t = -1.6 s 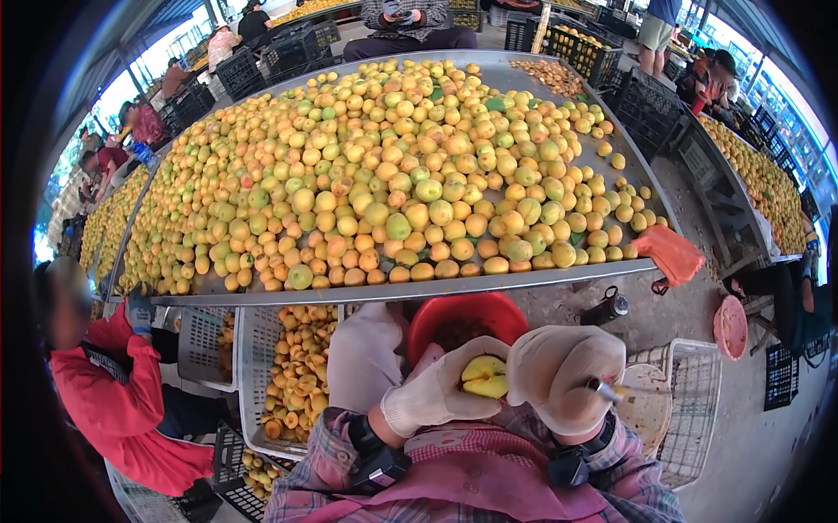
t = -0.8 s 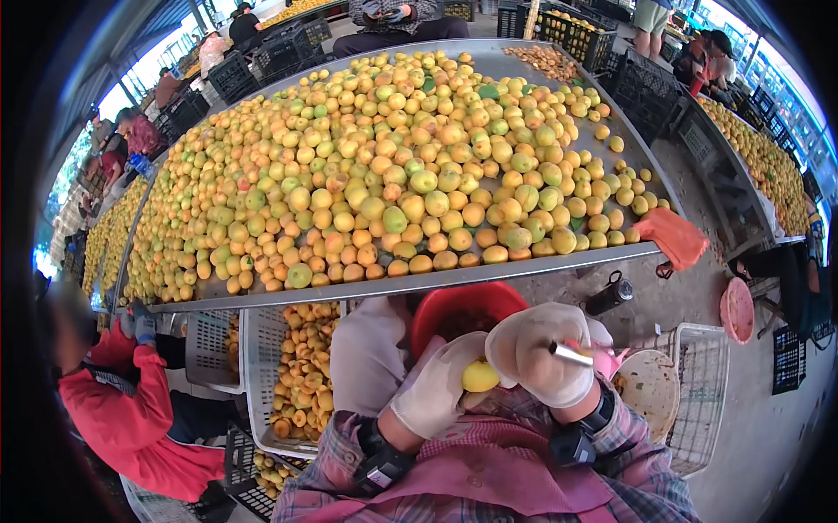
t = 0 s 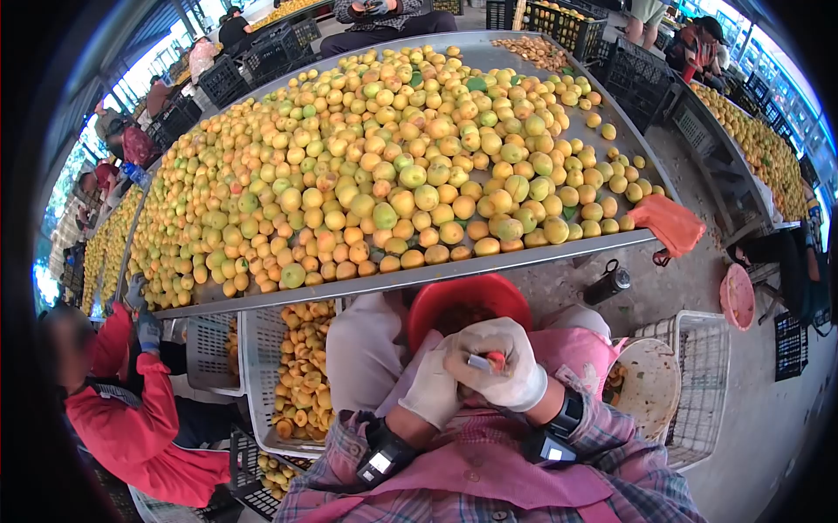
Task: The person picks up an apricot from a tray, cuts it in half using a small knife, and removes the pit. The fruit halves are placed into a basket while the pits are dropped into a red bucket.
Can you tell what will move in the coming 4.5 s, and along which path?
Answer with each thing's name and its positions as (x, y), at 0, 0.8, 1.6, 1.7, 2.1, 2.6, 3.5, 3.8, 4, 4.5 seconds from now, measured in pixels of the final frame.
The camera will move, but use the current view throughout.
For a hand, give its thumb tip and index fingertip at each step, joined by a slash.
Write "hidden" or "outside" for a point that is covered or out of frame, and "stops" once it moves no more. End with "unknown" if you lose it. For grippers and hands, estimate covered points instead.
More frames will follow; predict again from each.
yellow apricot: hidden (468, 371) (464, 358) (463, 357) (454, 320) (437, 349) (432, 338) (441, 330) (442, 333) (463, 331)
red-handled curved knife: (490, 361) (559, 304) (497, 354) (515, 320) (496, 316) (460, 334) (469, 333) (474, 327) (476, 328) (487, 326)
left hand: (477, 368)/(474, 347) (472, 354)/(485, 352) (475, 363)/(475, 341) (461, 335)/(477, 325) (467, 329)/(455, 296) (460, 358)/(437, 320) (446, 333)/(439, 320) (450, 325)/(444, 312) (459, 333)/(449, 312) (443, 306)/(453, 306)
right hand: (450, 364)/(462, 366) (556, 283)/(539, 331) (460, 349)/(464, 352) (478, 316)/(480, 329) (477, 303)/(460, 311) (440, 331)/(427, 355) (449, 331)/(441, 351) (456, 328)/(447, 337) (458, 326)/(447, 335) (463, 326)/(454, 328)

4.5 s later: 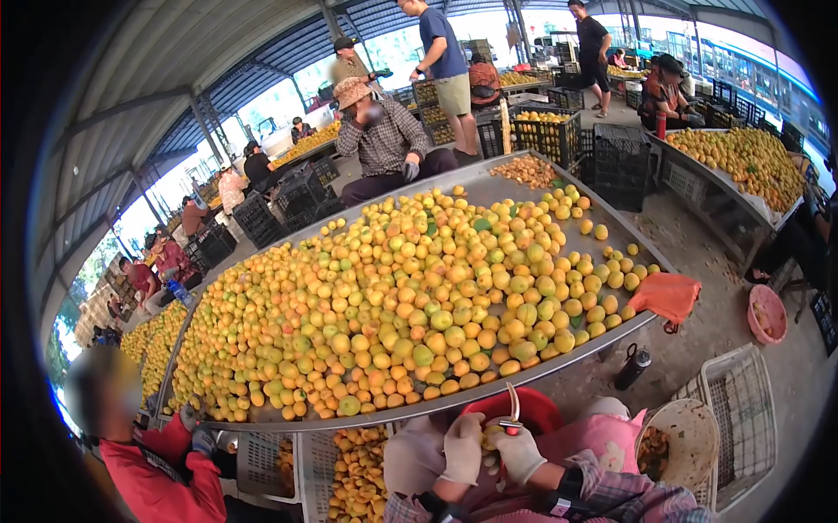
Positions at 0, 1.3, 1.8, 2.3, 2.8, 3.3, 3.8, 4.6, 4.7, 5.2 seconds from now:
yellow apricot: (492, 434) (465, 437) (406, 457) (414, 455) (430, 452) (445, 450) (437, 450) (406, 458) (402, 459) (446, 448)
red-handled curved knife: (511, 428) (487, 430) (420, 435) (435, 448) (462, 443) (480, 440) (460, 443) (387, 454) (404, 430) (509, 407)
left hand: (475, 418)/(483, 417) (452, 429)/(461, 417) (386, 454)/(412, 448) (412, 458)/(419, 443) (450, 450)/(453, 443) (420, 439)/(445, 432) (425, 448)/(436, 435) (422, 465)/(422, 454) (414, 461)/(415, 448) (465, 457)/(460, 434)
right hand: (492, 430)/(485, 433) (470, 437)/(470, 428) (406, 438)/(404, 427) (421, 463)/(425, 449) (453, 461)/(451, 449) (468, 451)/(458, 441) (445, 456)/(448, 443) (377, 463)/(371, 450) (389, 441)/(386, 436) (475, 411)/(483, 424)

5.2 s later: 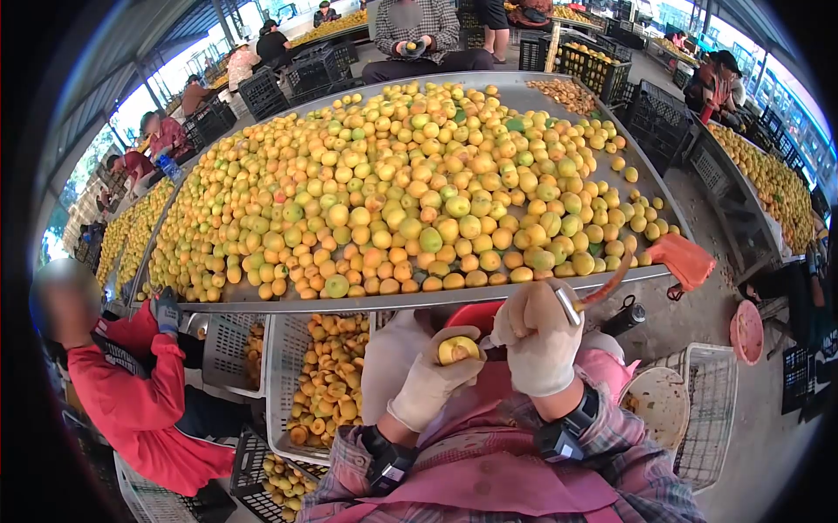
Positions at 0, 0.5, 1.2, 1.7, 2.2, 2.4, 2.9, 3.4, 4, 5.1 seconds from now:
yellow apricot: (458, 350) (477, 345) (488, 358) (487, 357) (486, 366) (490, 371) (497, 379) (494, 374) (491, 365) (487, 401)
red-handled curved knife: (563, 309) (548, 337) (590, 313) (571, 338) (559, 345) (557, 318) (556, 295) (575, 323) (568, 315) (533, 372)
left hand: (480, 365)/(476, 335) (497, 355)/(493, 336) (509, 375)/(503, 350) (514, 381)/(508, 354) (515, 390)/(513, 363) (518, 394)/(509, 370) (520, 396)/(507, 369) (510, 390)/(493, 342) (509, 372)/(503, 344) (511, 405)/(519, 380)
right hand: (520, 305)/(527, 324) (498, 336)/(504, 331) (546, 309)/(555, 336) (531, 320)/(536, 351) (504, 354)/(505, 350) (505, 355)/(516, 349) (543, 280)/(542, 322) (546, 320)/(550, 347) (518, 328)/(531, 341) (489, 403)/(496, 391)

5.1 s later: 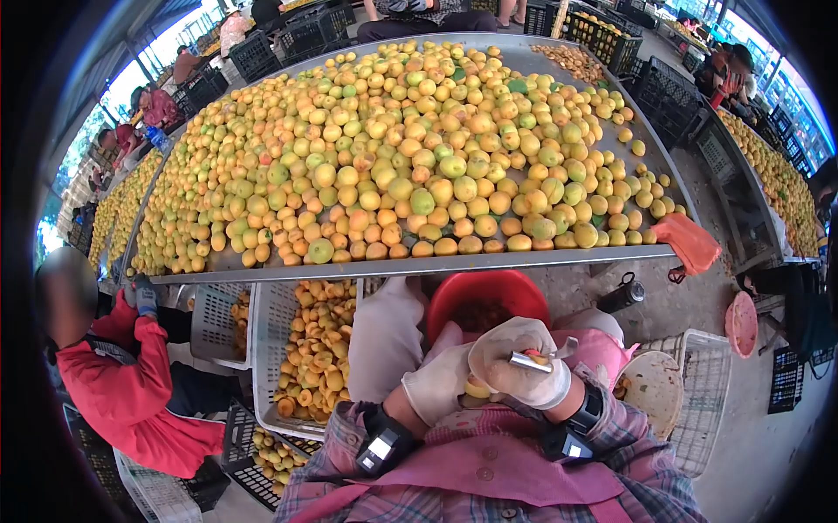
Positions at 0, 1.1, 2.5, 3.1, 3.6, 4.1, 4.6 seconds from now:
yellow apricot: (478, 386) (482, 366) (489, 335) (497, 339) (496, 347) (497, 353) (490, 351)
red-handled curved knife: (532, 361) (590, 311) (618, 323) (588, 350) (589, 300) (588, 289) (553, 273)
left hand: (505, 392)/(514, 364) (497, 356)/(497, 351) (504, 354)/(499, 317) (524, 354)/(517, 323) (519, 368)/(523, 339) (521, 374)/(518, 335) (484, 335)/(487, 324)
right hand: (480, 394)/(489, 381) (564, 301)/(553, 337) (593, 297)/(577, 322) (543, 325)/(543, 343) (547, 305)/(551, 325) (560, 281)/(554, 320) (526, 263)/(523, 298)

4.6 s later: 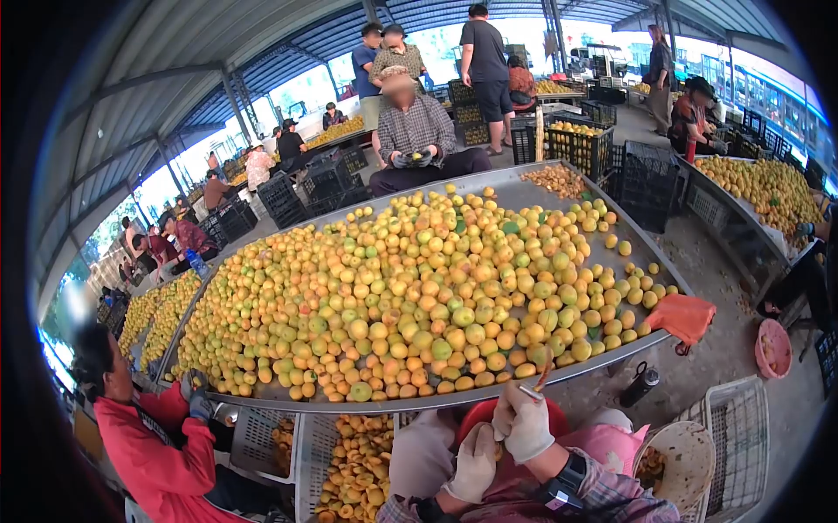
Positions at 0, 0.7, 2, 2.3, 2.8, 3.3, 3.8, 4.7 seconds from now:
yellow apricot: (496, 454) (492, 454) (489, 446) (487, 450) (493, 461) (487, 455) (481, 449) (444, 442)
red-handled curved knife: (530, 392) (533, 407) (546, 404) (558, 405) (546, 419) (515, 459) (544, 433) (466, 440)
left hand: (492, 444)/(493, 436) (513, 464)/(503, 435) (490, 438)/(503, 443) (474, 430)/(504, 443) (512, 466)/(504, 437) (514, 478)/(518, 453) (498, 456)/(493, 435) (426, 427)/(448, 433)
right hand: (509, 390)/(510, 413) (504, 406)/(512, 429) (529, 393)/(526, 420) (531, 396)/(532, 412) (507, 434)/(523, 440) (482, 471)/(488, 471) (498, 430)/(498, 432) (453, 453)/(450, 436)

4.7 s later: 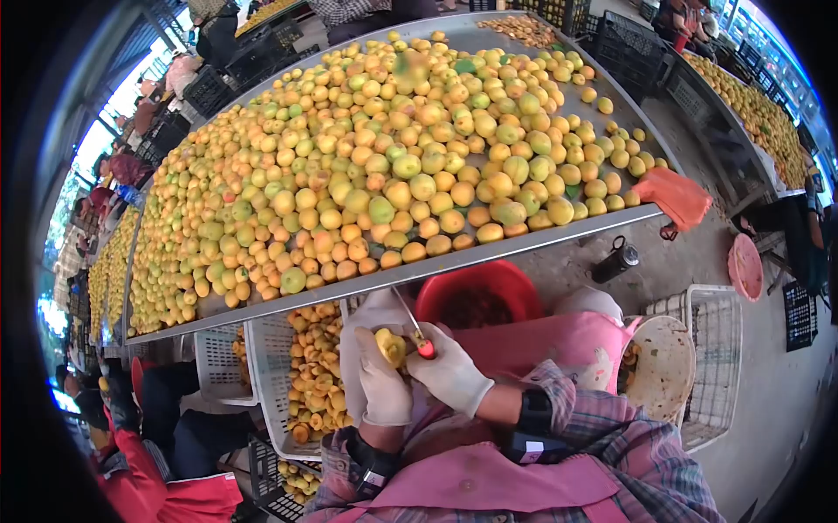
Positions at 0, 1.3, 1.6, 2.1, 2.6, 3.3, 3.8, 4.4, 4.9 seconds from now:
red-handled curved knife: (420, 339) (608, 270) (630, 225) (597, 157) (585, 158) (583, 164) (614, 237) (621, 236) (618, 213)
left hand: (363, 329)/(396, 331) (304, 344)/(311, 340) (340, 281)/(358, 280) (386, 246)/(403, 252) (394, 249)/(409, 249) (392, 251)/(408, 248) (440, 218)/(443, 207) (476, 203)/(461, 189) (429, 203)/(421, 188)
right hand: (406, 359)/(399, 334) (591, 264)/(581, 261) (616, 215)/(611, 213) (593, 159)/(597, 158) (585, 169)/(591, 164) (569, 174)/(573, 160) (624, 225)/(612, 232) (628, 225)/(616, 238) (626, 206)/(610, 222)

